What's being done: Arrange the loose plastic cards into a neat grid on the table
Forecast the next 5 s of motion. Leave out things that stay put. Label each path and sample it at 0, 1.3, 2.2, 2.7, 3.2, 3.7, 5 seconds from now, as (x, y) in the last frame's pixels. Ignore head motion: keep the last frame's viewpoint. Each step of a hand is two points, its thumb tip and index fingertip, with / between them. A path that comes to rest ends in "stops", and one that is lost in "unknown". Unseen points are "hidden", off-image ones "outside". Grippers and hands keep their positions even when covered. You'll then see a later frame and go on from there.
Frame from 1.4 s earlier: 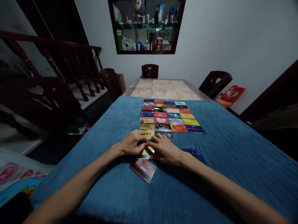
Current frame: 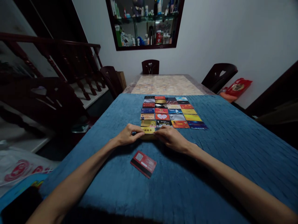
gold-yellow plastic card: (149, 136) (149, 134) (146, 137) (153, 131) (177, 128) (191, 125) (186, 132)
left hand: (144, 134)/(145, 137) (141, 134)/(144, 133) (139, 137)/(140, 140) (145, 133)/(147, 132) (168, 130)/(174, 125) (180, 131)/(187, 121) (179, 137)/(178, 133)
right hand: (158, 136)/(153, 137) (158, 137)/(152, 131) (156, 138)/(149, 135) (159, 132)/(154, 127) (186, 130)/(180, 121) (197, 130)/(192, 117) (191, 136)/(187, 130)

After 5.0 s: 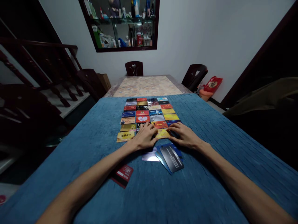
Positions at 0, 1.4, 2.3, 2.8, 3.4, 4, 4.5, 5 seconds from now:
black plastic card: (172, 157) (169, 162) (159, 160) (154, 151) (152, 145) (150, 143) (147, 140) (143, 129)
left hand: (157, 139)/(156, 136) (156, 165)/(168, 156) (153, 163)/(156, 156) (149, 150)/(150, 153) (143, 146)/(151, 144) (142, 143)/(147, 140) (139, 140)/(146, 134) (138, 136)/(142, 123)
right hand: (169, 137)/(165, 132) (168, 135)/(167, 134) (162, 152)/(159, 147) (161, 150)/(155, 149) (162, 146)/(153, 140) (160, 146)/(154, 138) (158, 141)/(151, 133) (154, 131)/(147, 123)

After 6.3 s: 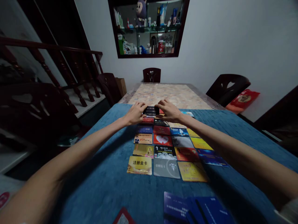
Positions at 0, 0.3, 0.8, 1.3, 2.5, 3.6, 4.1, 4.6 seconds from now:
blue card with white text: (213, 210) (213, 210) (213, 210) (213, 210) (213, 210) (211, 218) (184, 193) (176, 194)
left hand: (145, 116)/(150, 107) (146, 113)/(149, 107) (144, 111)/(148, 108) (144, 112)/(147, 110) (149, 120)/(151, 120) outside outside/(186, 217) outside/(176, 216)
right hand: (157, 116)/(154, 108) (156, 112)/(153, 106) (154, 112)/(151, 108) (155, 112)/(151, 109) (158, 119)/(156, 120) (199, 184)/(194, 182) (195, 221)/(186, 203) outside/(182, 206)

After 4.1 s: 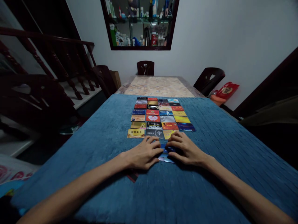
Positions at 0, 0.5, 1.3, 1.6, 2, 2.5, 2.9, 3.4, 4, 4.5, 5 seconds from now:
blue card with white text: (167, 151) (161, 153) (157, 143) (155, 142) (156, 141) (155, 138) (154, 136) (150, 129) (141, 116) (139, 111) (139, 112)
left hand: (160, 160)/(164, 154) (156, 161)/(158, 154) (149, 143)/(153, 144) (147, 142)/(155, 139) (146, 141)/(154, 137) (145, 137)/(154, 134) (144, 137)/(152, 132) (143, 135)/(148, 122) (135, 119)/(139, 115) (134, 114)/(136, 111) (134, 114)/(137, 112)
right hand: (169, 154)/(165, 148) (168, 160)/(162, 149) (166, 144)/(159, 140) (166, 143)/(158, 137) (163, 143)/(157, 136) (162, 142)/(157, 131) (163, 140)/(157, 130) (157, 134)/(152, 122) (147, 120)/(144, 113) (144, 114)/(142, 110) (144, 114)/(143, 112)

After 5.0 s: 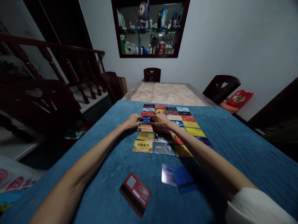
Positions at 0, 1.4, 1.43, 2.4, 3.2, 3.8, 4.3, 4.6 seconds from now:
glossy purple-blue card: (169, 174) (169, 174) (169, 174) (166, 174) (160, 165) (162, 158) stops
left hand: (141, 123)/(144, 120) (155, 141)/(158, 140) (156, 143)/(159, 143) (162, 181)/(166, 170) (153, 169)/(155, 168) (152, 155)/(155, 159) (150, 156)/(157, 157) (152, 155)/(157, 154)
right hand: (151, 123)/(150, 120) (171, 141)/(167, 139) (171, 143)/(167, 141) (171, 176)/(168, 168) (170, 171)/(163, 168) (174, 162)/(165, 153) (171, 164)/(164, 153) (168, 164)/(163, 151)

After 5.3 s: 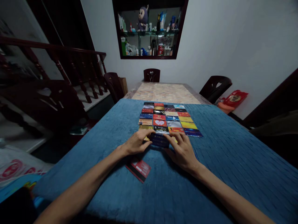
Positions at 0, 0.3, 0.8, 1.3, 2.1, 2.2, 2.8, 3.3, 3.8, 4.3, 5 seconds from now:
glossy purple-blue card: (159, 140) (158, 139) (150, 125) (146, 115) stops
blue card with magnetic stripe: (179, 158) (179, 158) (179, 158) (179, 158) (179, 158) (179, 158) (179, 158) (179, 158) (179, 158) (179, 158) (170, 154)
left hand: (150, 142)/(156, 133) (149, 144)/(156, 131) (142, 129)/(148, 121) (141, 118)/(143, 114) (141, 118)/(143, 116) (141, 118)/(143, 116) (141, 117)/(143, 116) (144, 114)/(145, 114) (159, 126)/(159, 128) (182, 167)/(184, 156) (165, 160)/(167, 155)
right hand: (166, 146)/(162, 134) (163, 144)/(162, 132) (155, 130)/(153, 120) (151, 119)/(150, 114) (150, 118)/(150, 116) (150, 118)/(150, 116) (149, 118)/(149, 115) (155, 120)/(153, 117) (170, 130)/(167, 128) (178, 139)/(174, 138) (174, 155)/(171, 150)

